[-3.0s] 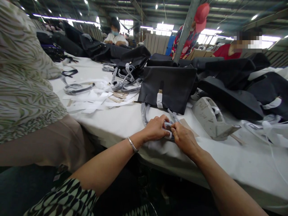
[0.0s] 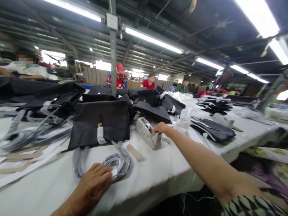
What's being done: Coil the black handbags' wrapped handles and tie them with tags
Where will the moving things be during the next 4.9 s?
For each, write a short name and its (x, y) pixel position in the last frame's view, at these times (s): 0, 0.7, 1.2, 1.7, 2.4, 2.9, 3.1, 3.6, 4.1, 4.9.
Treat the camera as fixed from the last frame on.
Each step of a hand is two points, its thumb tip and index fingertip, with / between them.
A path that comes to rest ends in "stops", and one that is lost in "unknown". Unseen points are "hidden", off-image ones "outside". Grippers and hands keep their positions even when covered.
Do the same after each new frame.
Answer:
coiled plastic-wrapped strap: (114, 164) (115, 164) (115, 164) (115, 163) (111, 165) (110, 165) (111, 166) (110, 165) (108, 147) (96, 150)
right hand: (152, 127)/(154, 130) (156, 125)/(157, 124) (167, 135)/(169, 139) (161, 144)/(165, 147) (114, 176)/(113, 181) (114, 177)/(113, 184) (114, 180)/(115, 186) (113, 183)/(113, 184) (105, 158)/(107, 159) (105, 145)/(110, 145)

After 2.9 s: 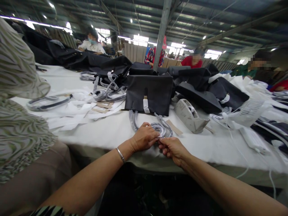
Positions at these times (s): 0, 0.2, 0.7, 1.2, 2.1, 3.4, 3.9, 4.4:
black handbag with wrapped handles: (148, 95) (148, 95) (148, 95) (148, 95) (148, 95) hidden (158, 79) (229, 40)
coiled plastic-wrapped strap: (157, 130) (157, 130) (157, 129) (161, 114) (149, 114) (155, 133) (181, 97) (206, 61)
left hand: (158, 139)/(160, 135) (158, 140)/(160, 137) (156, 139)/(159, 134) (158, 122)/(156, 115) (146, 116)/(147, 113) (153, 144)/(156, 136) unknown
right hand: (159, 139)/(159, 143) (159, 141)/(160, 144) (159, 142)/(159, 143) (157, 122)/(158, 124) (156, 112)/(158, 115) unknown

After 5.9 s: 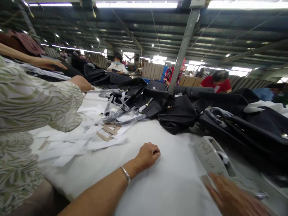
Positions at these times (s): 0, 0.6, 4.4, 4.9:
black handbag with wrapped handles: (155, 102) (153, 103) (159, 121) (157, 125)
left hand: (159, 153)/(160, 155) (162, 162)/(161, 157) (146, 133)/(145, 134) (149, 162)/(146, 161)
right hand: (202, 178)/(200, 170) (134, 122)/(136, 116) (153, 141)/(155, 139) (156, 166)/(155, 162)

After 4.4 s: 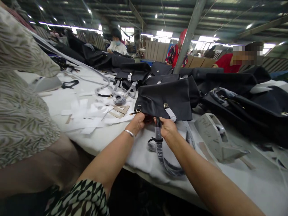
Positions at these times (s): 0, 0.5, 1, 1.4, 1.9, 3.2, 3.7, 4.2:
left hand: (152, 111)/(151, 112) (156, 131)/(154, 131) (156, 136)/(152, 136) (151, 131)/(151, 132) (153, 122)/(151, 124) (188, 190)/(190, 166) (183, 177)/(179, 173) (181, 172)/(176, 168)
right hand: (159, 117)/(161, 115) (162, 133)/(161, 131) (169, 182)/(170, 170) (175, 177)/(172, 174) (173, 176)/(171, 174) (180, 180)/(178, 172) (211, 160)/(210, 153) (207, 161)/(207, 167)

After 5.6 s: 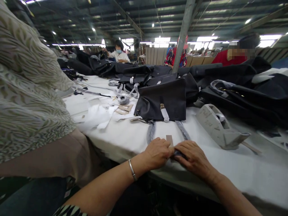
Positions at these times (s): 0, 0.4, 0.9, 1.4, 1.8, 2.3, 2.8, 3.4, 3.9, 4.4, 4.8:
coiled plastic-wrapped strap: (123, 100) (123, 100) (126, 100) (120, 93) (167, 123) (168, 137) (168, 133) (165, 133) (168, 137) (166, 140) (167, 141)
brown cardboard strip: (170, 146) (177, 161) stops
left hand: (172, 155)/(172, 153) (172, 153)/(170, 151) (127, 99)/(129, 99) (124, 97)/(122, 98) (166, 127)/(162, 125) (176, 150)/(172, 145) (176, 141)/(171, 140) (174, 140)/(170, 137) (176, 147)/(173, 144) (175, 144)/(177, 141) (174, 140)/(177, 138)

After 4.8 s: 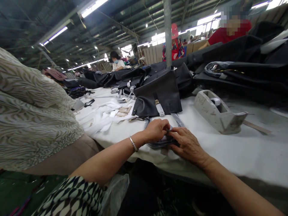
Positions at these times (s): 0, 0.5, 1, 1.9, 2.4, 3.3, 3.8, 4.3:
brown cardboard strip: (165, 151) (165, 151) (165, 151) (165, 151) (170, 146) (170, 149) (168, 146) (165, 142)
left hand: (165, 132)/(168, 129) (164, 136)/(168, 134) (164, 135)/(166, 135) (166, 148)/(166, 138) (166, 146)/(166, 137) (165, 145)/(166, 138) (165, 144)/(166, 137) (164, 145)/(167, 135)
right hand: (171, 143)/(167, 135) (171, 144)/(168, 138) (171, 142)/(168, 137) (171, 143)/(169, 137) (172, 144)/(167, 139) (172, 152)/(168, 150) (168, 151)/(169, 155) (167, 150)/(165, 151)

